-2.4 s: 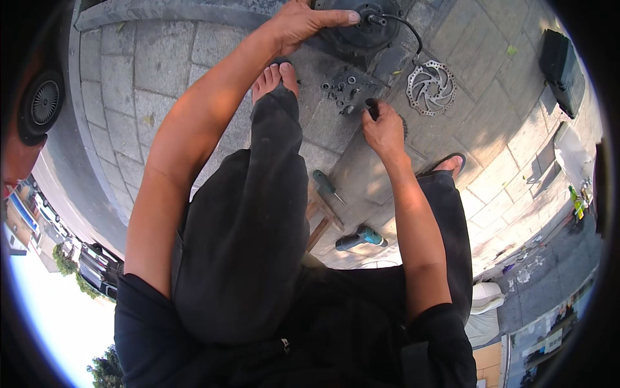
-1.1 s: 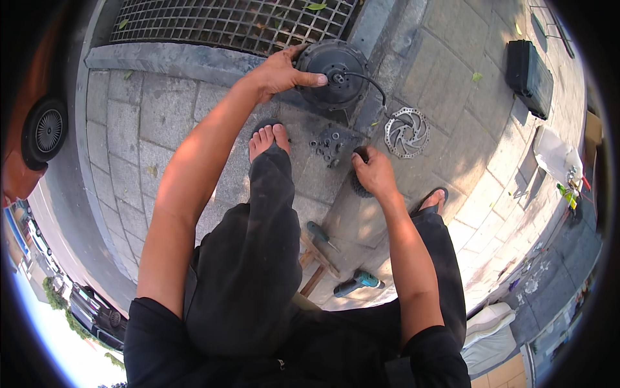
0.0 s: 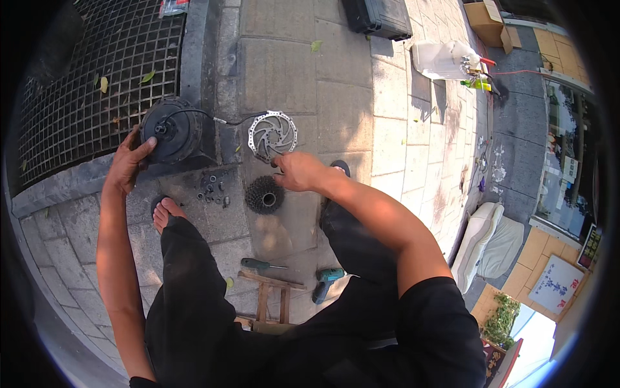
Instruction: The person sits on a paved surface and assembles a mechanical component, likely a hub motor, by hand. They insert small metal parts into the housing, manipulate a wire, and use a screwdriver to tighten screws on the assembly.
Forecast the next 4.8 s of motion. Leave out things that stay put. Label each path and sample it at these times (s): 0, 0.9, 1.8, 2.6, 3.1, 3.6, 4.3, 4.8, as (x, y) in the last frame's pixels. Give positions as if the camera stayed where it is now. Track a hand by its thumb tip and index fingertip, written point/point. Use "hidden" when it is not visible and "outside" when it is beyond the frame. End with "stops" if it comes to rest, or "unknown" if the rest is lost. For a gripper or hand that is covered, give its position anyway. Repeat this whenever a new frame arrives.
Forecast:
white plastic jug tool caddy: (444, 60) (444, 60) (440, 71) (379, 116) (377, 134) (380, 139) stops
left hand: (152, 138)/(143, 124) (131, 279)/(123, 284) (153, 347)/(144, 353) (138, 289)/(125, 288) unknown
right hand: (278, 176)/(282, 167) (461, 64)/(471, 64) (464, 76)/(464, 84) (411, 137)/(413, 119) (403, 178)/(404, 162) (325, 136)/(332, 124) (333, 145)/(344, 140) (346, 136)/(355, 131)

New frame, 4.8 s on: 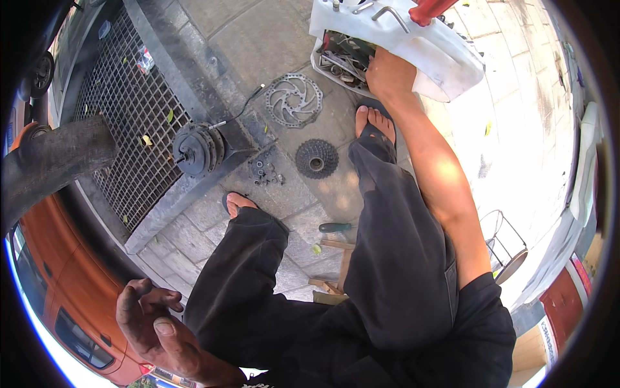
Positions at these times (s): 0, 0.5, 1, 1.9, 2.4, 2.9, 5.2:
thin metal hex key: hidden hidden hidden hidden hidden (150, 292) (165, 151)
left hand: (158, 324)/(124, 281) (165, 321)/(126, 276) (162, 327)/(125, 282) (185, 333)/(140, 297) (160, 257)/(130, 230) (103, 298)/(112, 263) (193, 131)/(188, 119)
right hand: (373, 57)/(382, 46) (366, 78)/(379, 62) (378, 76)/(383, 62) (347, 57)/(357, 53) (288, 110)/(286, 77) (115, 314)/(107, 250) (165, 145)/(165, 144)

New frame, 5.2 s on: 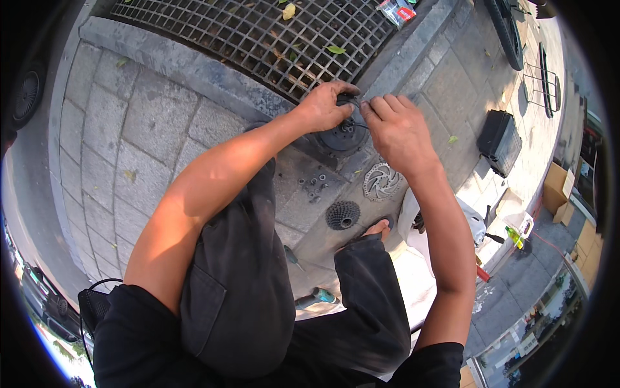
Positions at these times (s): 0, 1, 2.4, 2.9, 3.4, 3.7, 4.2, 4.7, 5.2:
right hand: (371, 111)/(367, 107) (366, 107)/(374, 105) (371, 108)/(380, 100) (369, 85)/(380, 102) (384, 109)/(390, 109) (376, 99)/(385, 106) (365, 107)/(374, 111) (373, 112)/(373, 107) (362, 92)/(371, 118)

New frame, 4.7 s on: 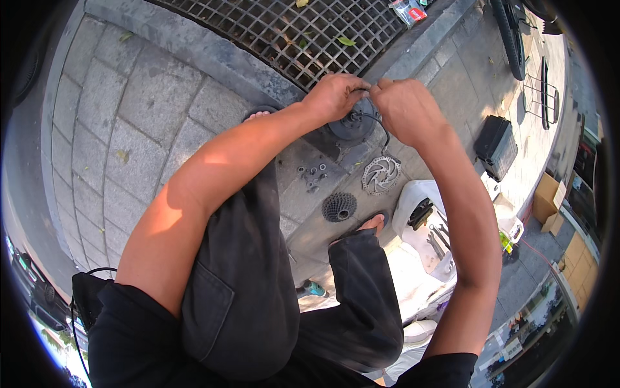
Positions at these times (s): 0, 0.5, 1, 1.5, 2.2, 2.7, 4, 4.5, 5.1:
thin metal hex key: (365, 89) (365, 90) (367, 90) (373, 91) (369, 94) (370, 92) (371, 89) (362, 85) (381, 152)
left hand: (363, 95)/(368, 88) (365, 95)/(369, 91) (363, 98)/(365, 80) (366, 98)/(369, 88) (365, 95)/(368, 88) (368, 95)/(372, 89) (364, 95)/(364, 79) (356, 98)/(358, 72) (333, 68)/(333, 52)
right hand: (382, 105)/(382, 99) (373, 84)/(378, 110) (379, 96)/(388, 93) (380, 85)/(379, 107) (378, 99)/(389, 113) (373, 95)/(378, 114) (388, 87)/(396, 101) (377, 79)/(377, 88) (370, 144)/(367, 149)

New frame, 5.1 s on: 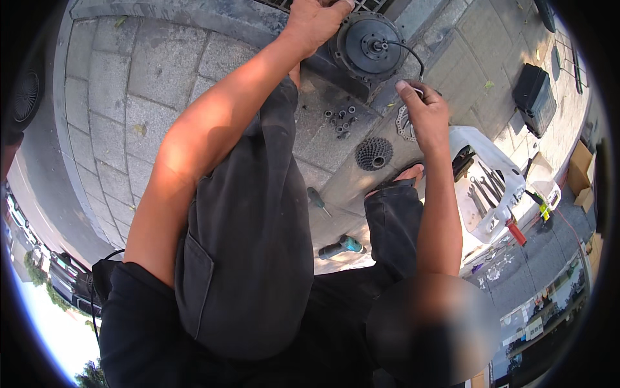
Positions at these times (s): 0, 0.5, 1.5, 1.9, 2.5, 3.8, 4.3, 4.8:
thin metal hex key: (417, 92) (349, 145) hidden hidden hidden hidden hidden hidden
small black metal part: hidden hidden (337, 134) (330, 136) (374, 75) (353, 24) (350, 27) (351, 22)
left hand: (352, 2)/outside (332, 9)/outside (333, 13)/outside (329, 13)/outside (338, 27)/(329, 9) (349, 41)/(344, 23) stops
right hand: (403, 82)/(400, 89) (344, 144)/(351, 137) (334, 138)/(342, 132) (329, 137)/(334, 135) (367, 75)/(373, 69) (355, 28)/(362, 24) stops

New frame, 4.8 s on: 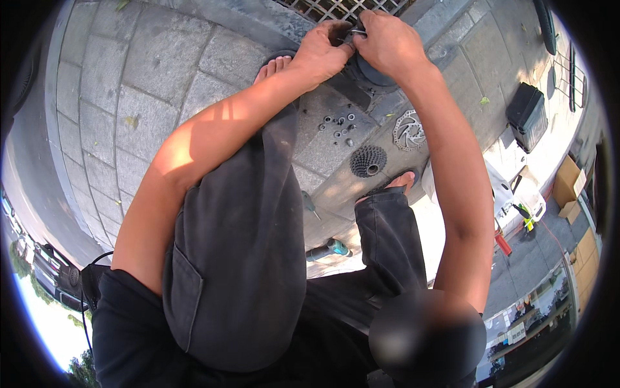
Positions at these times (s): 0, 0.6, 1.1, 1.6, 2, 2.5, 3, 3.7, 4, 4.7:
small black metal part: (358, 29) (348, 36) (348, 38) (351, 76) (353, 106) (338, 127) hidden hidden hidden (347, 123)
left hand: (353, 44)/(350, 26) (356, 45)/(355, 27) (355, 45)/(356, 29) (358, 44)/(355, 28) (357, 47)/(351, 29) (354, 47)/(348, 27) (339, 44)/(343, 28) (337, 44)/(343, 28) (334, 43)/(339, 26) (346, 73)/(342, 55)
right hand: (359, 36)/(367, 29) (362, 39)/(363, 32) (364, 39)/(365, 29) (363, 40)/(363, 31) (348, 106)/(353, 102) (340, 129)/(343, 125) (342, 126)/(344, 119) (347, 133)/(348, 123) (347, 133)/(350, 126) (339, 130)/(344, 126)

